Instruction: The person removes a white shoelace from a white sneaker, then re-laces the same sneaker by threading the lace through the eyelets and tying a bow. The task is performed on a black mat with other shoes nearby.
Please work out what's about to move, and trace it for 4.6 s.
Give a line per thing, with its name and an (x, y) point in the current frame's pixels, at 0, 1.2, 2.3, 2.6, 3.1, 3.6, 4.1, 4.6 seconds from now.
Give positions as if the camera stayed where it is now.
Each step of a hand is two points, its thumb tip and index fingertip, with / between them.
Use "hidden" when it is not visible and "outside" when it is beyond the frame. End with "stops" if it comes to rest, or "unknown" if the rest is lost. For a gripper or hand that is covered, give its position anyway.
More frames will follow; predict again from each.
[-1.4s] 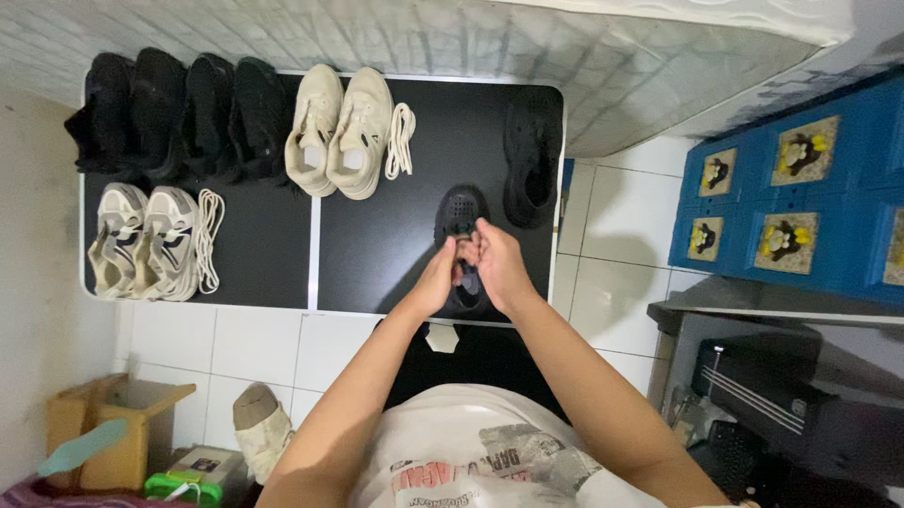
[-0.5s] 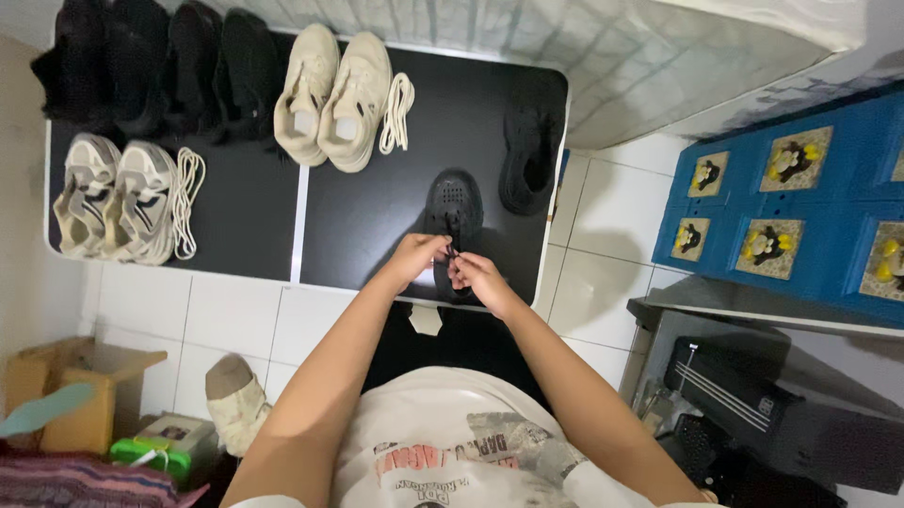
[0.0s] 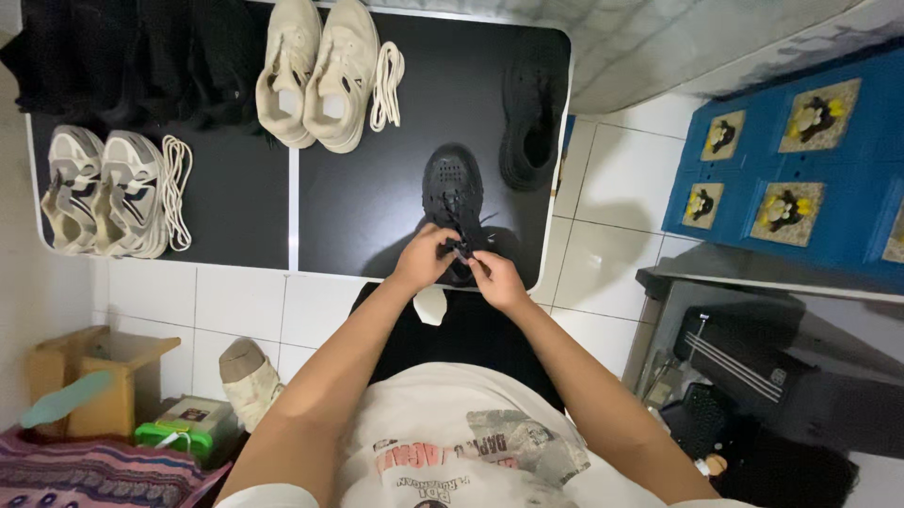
black sneaker: (453, 212) (451, 216) (456, 216) (461, 216) (466, 169) (501, 85) (500, 102) (500, 102)
left hand: (453, 256)/(456, 238) (445, 265)/(437, 254) (460, 255)/(443, 255) (467, 260)/(447, 265) (457, 215)/(439, 224) (441, 224)/(430, 229) (330, 213)/(327, 213) (287, 219)/(286, 216)
right hand: (470, 262)/(469, 257) (464, 276)/(463, 265) (470, 284)/(469, 273) (477, 282)/(477, 270) (475, 239)/(481, 227) (491, 160)/(495, 152) (424, 180)/(426, 150) (347, 161)/(359, 121)

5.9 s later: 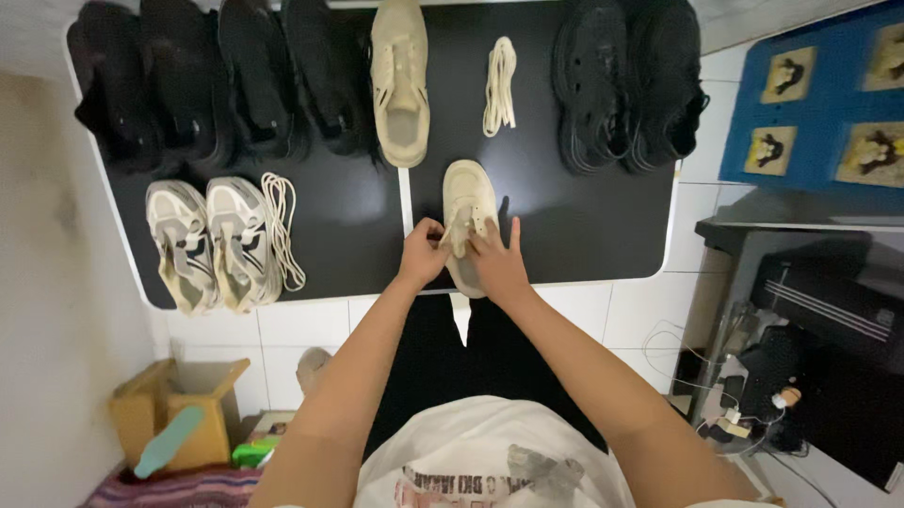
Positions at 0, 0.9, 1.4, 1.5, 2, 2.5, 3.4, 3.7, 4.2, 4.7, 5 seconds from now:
white shoelace: (504, 87) (504, 87) (535, 77) (553, 107) (608, 193) (651, 195) (666, 238) (629, 223) (583, 193) (567, 189) (566, 185)
left hand: (455, 239)/(444, 232) (490, 289)/(470, 246) (485, 255)/(480, 230) (494, 233)/(490, 211) (555, 195)/(536, 215) (563, 249)/(560, 234) (548, 266)/(535, 277) (582, 281)/(546, 281) (507, 272)/(501, 271) (479, 231)/(475, 217) (482, 230)/(478, 212)
right hand: (481, 261)/(469, 242) (510, 124)/(526, 100) (542, 100)/(547, 99) (562, 115)/(557, 110) (669, 193)/(668, 193) (658, 235)/(648, 227) (659, 240)/(652, 237) (576, 262)/(557, 239) (510, 264)/(509, 265) (495, 218)/(496, 211) (493, 214)/(493, 209)

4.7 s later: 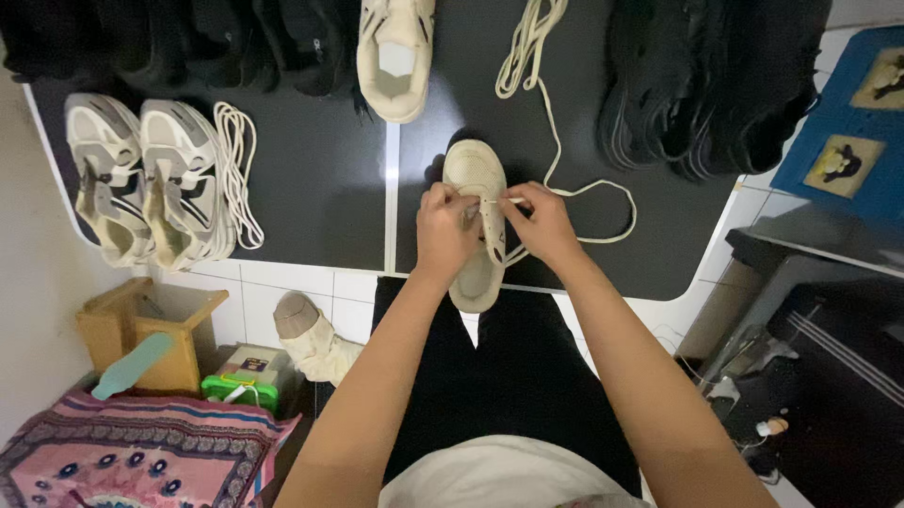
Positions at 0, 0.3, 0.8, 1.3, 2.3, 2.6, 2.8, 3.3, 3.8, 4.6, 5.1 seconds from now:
left hand: (478, 218)/(476, 200) (482, 217)/(480, 195) (482, 216)/(481, 196) (481, 210)/(482, 197) (417, 216)/(418, 215) (438, 217)/(435, 212) (449, 209)/(441, 200) (470, 218)/(453, 204) (457, 209)/(463, 204) (462, 203)/(463, 203) (465, 200)/(464, 202)
right hand: (500, 205)/(503, 196) (498, 200)/(500, 194) (496, 199)/(497, 194) (493, 198)/(496, 194) (491, 220)/(492, 182) (463, 212)/(457, 203) (471, 203)/(469, 200) (478, 220)/(482, 211) (474, 210)/(479, 208) (473, 214)/(476, 207) (475, 217)/(476, 206)

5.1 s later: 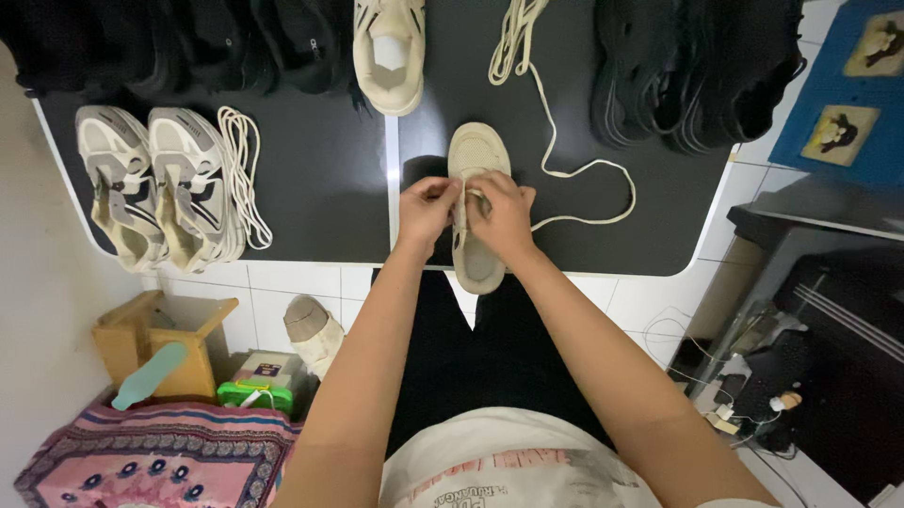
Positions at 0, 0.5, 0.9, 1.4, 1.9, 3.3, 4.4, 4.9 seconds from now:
cream white sneaker: (477, 207) (477, 209) (481, 210) (475, 207) (479, 209) (504, 347) (423, 247) (422, 238)
white shoelace: (596, 164) (594, 165) (488, 188) (486, 184) (489, 186) (528, 327) (333, 362) outside
left hand: (459, 183)/(459, 186) (425, 173)/(426, 178) (304, 199)/(303, 197) (456, 183)/(447, 186) (431, 180)/(437, 185) (303, 345)/(315, 354) (204, 375)/(240, 380) outside
right hand: (470, 199)/(470, 187) (477, 205)/(498, 172) (488, 199)/(502, 178) (491, 185)/(494, 193) (482, 203)/(497, 192) (837, 270)/(815, 296) (419, 236)/(431, 215) (418, 207)/(436, 196)

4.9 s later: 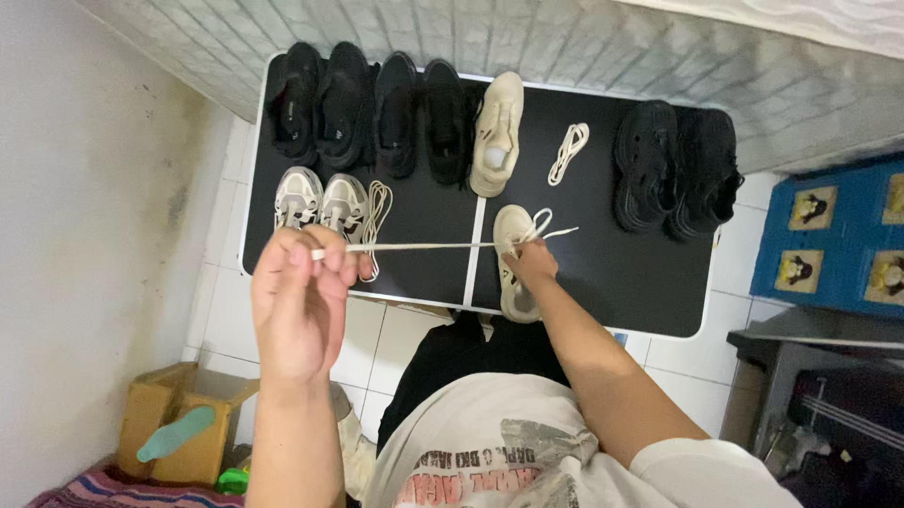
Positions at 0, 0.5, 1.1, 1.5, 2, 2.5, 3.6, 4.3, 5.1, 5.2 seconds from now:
cream white sneaker: (518, 264) (546, 261) stops
white shoelace: (473, 246) (510, 229) (674, 254) (683, 213) (688, 183) (690, 175) (684, 163) (686, 168) (722, 157) (722, 158)
left hand: (296, 250)/(312, 275) (327, 179)/(351, 211) (636, 120)/(628, 145) (710, 105)/(708, 126) (707, 84)/(703, 35) (734, 61)/(747, 36) (736, 49)/(753, 35) (748, 44)/(767, 46) (761, 60)/(778, 45) (760, 58)/(778, 46)
right hand: (504, 259)/(516, 255) (566, 251)/(572, 242) (786, 205)/(814, 214) (811, 100)/(786, 118) (798, 79)/(805, 24) (786, 41)/(795, 11) (777, 33)/(769, 4) (804, 15)/(774, 2) (840, 37)/(830, 4) (841, 40)/(832, 8)

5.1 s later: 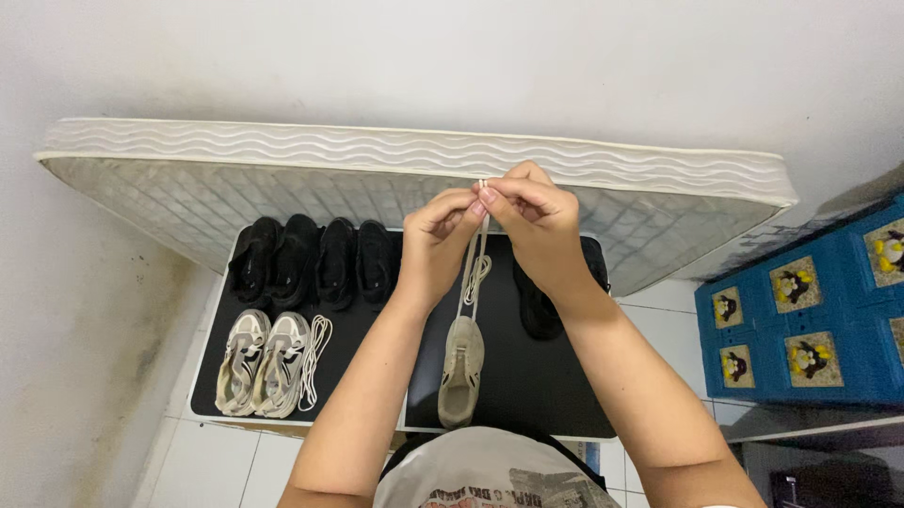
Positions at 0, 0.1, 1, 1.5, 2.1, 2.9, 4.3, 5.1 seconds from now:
cream white sneaker: (460, 371) (460, 371) (460, 371) (460, 371) (461, 353) (461, 340) (473, 333) (474, 336)
white shoelace: (472, 261) (473, 262) (485, 264) (475, 336) (456, 363) (453, 353) stops
left hand: (481, 210)/(488, 202) (482, 209)/(489, 202) (500, 212)/(504, 201) (279, 306)/(276, 302) (455, 382)/(444, 374) (449, 388)/(449, 370) (458, 387)/(465, 371) (458, 391)/(470, 373)
right hand: (485, 198)/(479, 185) (487, 199)/(481, 186) (504, 197)/(496, 191) (712, 266)/(706, 270) (505, 384)/(503, 381) (473, 374)/(473, 369) stops

